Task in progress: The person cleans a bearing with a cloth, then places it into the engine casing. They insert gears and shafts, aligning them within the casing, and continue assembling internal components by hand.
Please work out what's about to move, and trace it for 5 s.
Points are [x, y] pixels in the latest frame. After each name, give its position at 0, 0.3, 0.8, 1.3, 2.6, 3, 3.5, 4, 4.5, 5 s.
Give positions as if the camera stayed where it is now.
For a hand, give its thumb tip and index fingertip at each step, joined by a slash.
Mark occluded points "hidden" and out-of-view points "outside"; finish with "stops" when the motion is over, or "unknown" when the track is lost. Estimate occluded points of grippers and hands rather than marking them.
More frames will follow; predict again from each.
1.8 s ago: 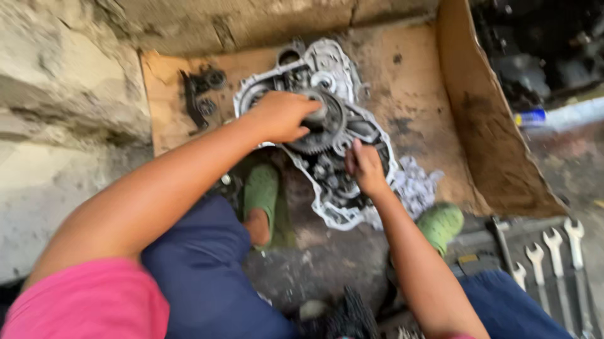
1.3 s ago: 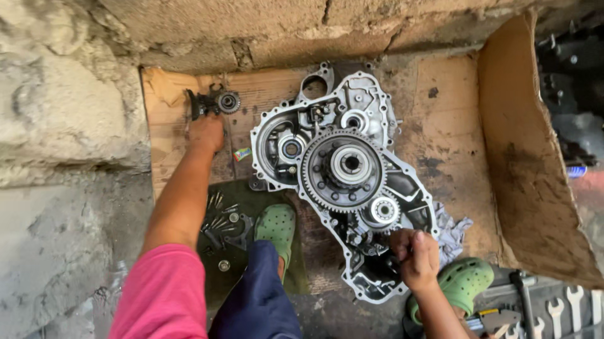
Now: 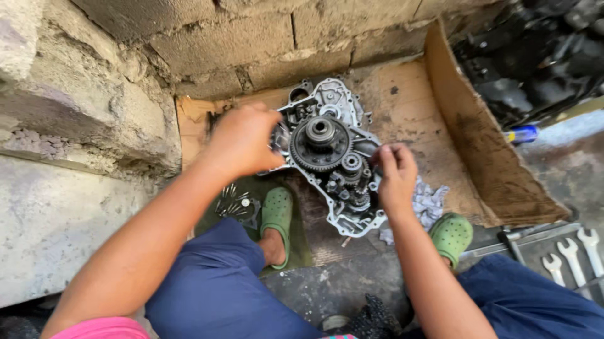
steel ball bearing: [280, 137] [374, 232] [427, 241] [440, 201] hidden hidden [464, 155] [475, 156] hidden hidden
thin metal washer ring: hidden hidden hidden hidden [383, 166] [368, 171] [364, 179] hidden hidden hidden
left hand: [275, 162]/[273, 128] [367, 234]/[369, 217] [420, 260]/[433, 228] [430, 212]/[438, 181] [382, 181]/[380, 158] [372, 184]/[366, 166] [368, 191]/[365, 174] [365, 199]/[363, 185] [369, 204]/[368, 191] [366, 215]/[363, 201]
right hand: [386, 149]/[378, 154] [379, 199]/[346, 189] [438, 199]/[393, 193] [438, 170]/[409, 177] [389, 164]/[393, 169] [392, 156]/[389, 155] [438, 147]/[434, 148] [450, 150]/[444, 147] [443, 149]/[436, 149] [440, 148]/[433, 146]

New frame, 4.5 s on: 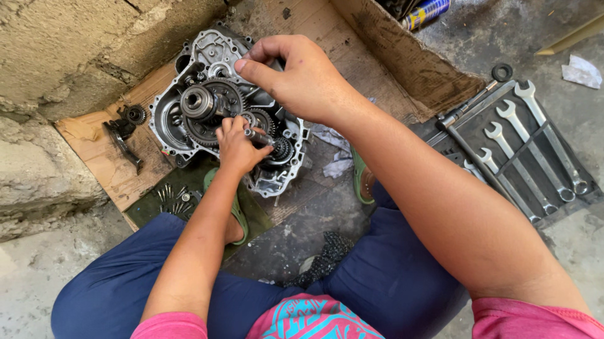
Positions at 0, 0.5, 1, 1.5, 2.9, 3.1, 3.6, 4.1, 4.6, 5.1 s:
steel ball bearing: hidden hidden hidden hidden hidden [269, 95] [247, 123] [249, 131] [276, 122] [274, 126]
thin metal washer ring: hidden hidden hidden hidden [237, 134] [231, 137] [206, 149] [210, 159] [180, 146] [178, 136]
left hand: [272, 150]/[264, 138] [270, 162]/[262, 150] [281, 167]/[272, 143] [273, 169]/[269, 153] [252, 142]/[246, 129] [226, 141]/[226, 126] [185, 150]/[230, 137] [194, 171]/[202, 161] [178, 176]/[167, 153] [180, 158]/[174, 145]
right hand: [239, 71]/[248, 72] [234, 71]/[243, 70] [240, 77]/[249, 76] [242, 84]/[247, 82] [250, 84]/[255, 78] [252, 109]/[248, 98] [218, 144]/[221, 138] [222, 154]/[223, 148] [265, 45]/[205, 87] [268, 83]/[250, 95]

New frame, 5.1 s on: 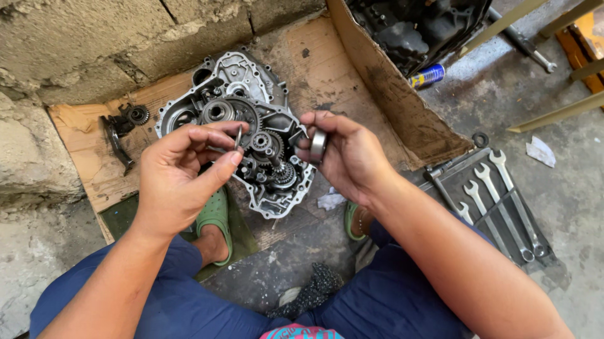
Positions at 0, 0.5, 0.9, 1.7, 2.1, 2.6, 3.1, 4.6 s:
steel ball bearing: [318, 146] [320, 140] [324, 129] [380, 127] [372, 134] [357, 143] [353, 156] [380, 157]
thin metal washer ring: [238, 138] [257, 144] [247, 147] [247, 159] [318, 156] [334, 158] [320, 166] hidden
left hand: [235, 159]/[232, 146] [251, 166]/[249, 153] [242, 164]/[242, 155] [266, 162]/[260, 151] [322, 168]/[316, 154] [330, 171]/[338, 148] [315, 180]/[321, 158] [286, 179]/[277, 151]
right hand: [323, 108]/[301, 115] [330, 109]/[323, 120] [335, 103]/[327, 105] [403, 92]/[375, 105] [400, 100]/[361, 102] [382, 119]/[341, 105] [382, 133]/[331, 118] [399, 131]/[363, 133]

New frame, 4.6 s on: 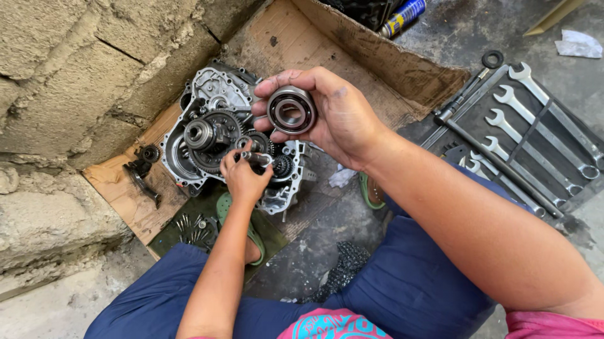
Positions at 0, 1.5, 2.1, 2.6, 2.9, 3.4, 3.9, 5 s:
steel ball bearing: [292, 111] [277, 114] [281, 121] [266, 115] [244, 138] [245, 165] [257, 167] [245, 163]
left hand: [270, 165]/[251, 141] [272, 168]/[250, 142] [273, 168]/[253, 138] [231, 166]/[219, 144] [172, 192]/[160, 172] [124, 221]/[109, 199] [123, 224]/[109, 202] [146, 211]/[135, 189]
right hand: [298, 75]/[262, 91] [285, 71]/[242, 92] [286, 81]/[249, 101] [261, 98]/[243, 94] [237, 152]/[232, 126] [245, 180]/[228, 153] [260, 181]/[260, 152] [249, 176]/[245, 149]

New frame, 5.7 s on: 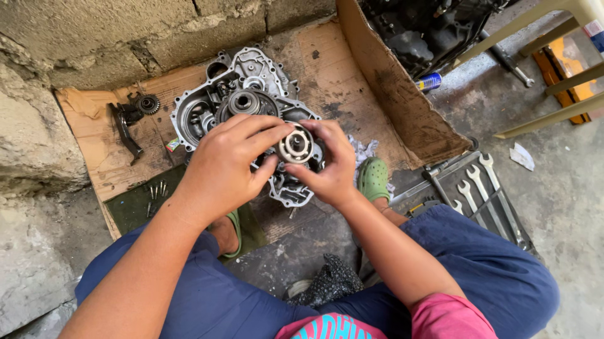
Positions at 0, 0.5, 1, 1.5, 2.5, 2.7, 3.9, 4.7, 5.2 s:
steel ball bearing: [295, 144] [292, 158] [294, 146] [290, 178] [236, 153] [252, 142] hidden [190, 145] [185, 137]
stained white cloth rag: [362, 152] [362, 152] [362, 152] [362, 152] [356, 158] [355, 161] [357, 167] [314, 127] [317, 138]
left hand: [275, 159]/[288, 128] [278, 152]/[273, 146] [269, 159]/[276, 133] [268, 169]/[282, 158] [219, 117]/[259, 148] [238, 113]/[263, 135] [329, 121]/[320, 122] [164, 109]/[198, 122] [167, 99]/[197, 116]
right hand: [291, 166]/[313, 127] [317, 140]/[287, 156] [304, 153]/[286, 154] [301, 203]/[292, 151] [348, 180]/[361, 161] [365, 148]/[370, 146] [375, 142]/[364, 127] [315, 124]/[318, 107] [327, 145]/[322, 131]

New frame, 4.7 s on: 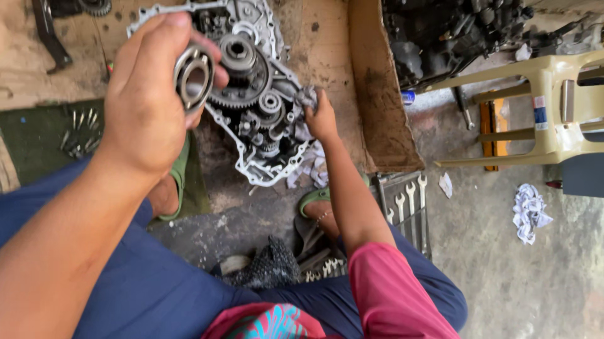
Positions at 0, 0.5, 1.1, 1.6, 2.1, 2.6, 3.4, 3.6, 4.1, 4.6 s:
steel ball bearing: [193, 81] [212, 73] [196, 71] [225, 58] [235, 55] [244, 52] [224, 48] [243, 49] [222, 38] [214, 36]
stained white cloth rag: [306, 102] [306, 118] [312, 111] [318, 106] [328, 130] hidden hidden hidden hidden hidden
left hand: [173, 16]/[211, 53] [206, 6]/[235, 48] [185, 15]/[210, 58] [219, 6]/[221, 52] [251, 27]/[250, 63] outside/[253, 44] outside/[238, 30] outside/[251, 40] outside/[232, 16] outside/[228, 10]
right hand: [304, 99]/[313, 82] [309, 126]/[309, 109] [299, 129]/[302, 129] [323, 115]/[330, 99] [294, 126]/[295, 127] [302, 127]/[310, 124] [304, 126]/[312, 117] [293, 122]/[295, 124] [293, 137]/[294, 130] [293, 123]/[296, 121]

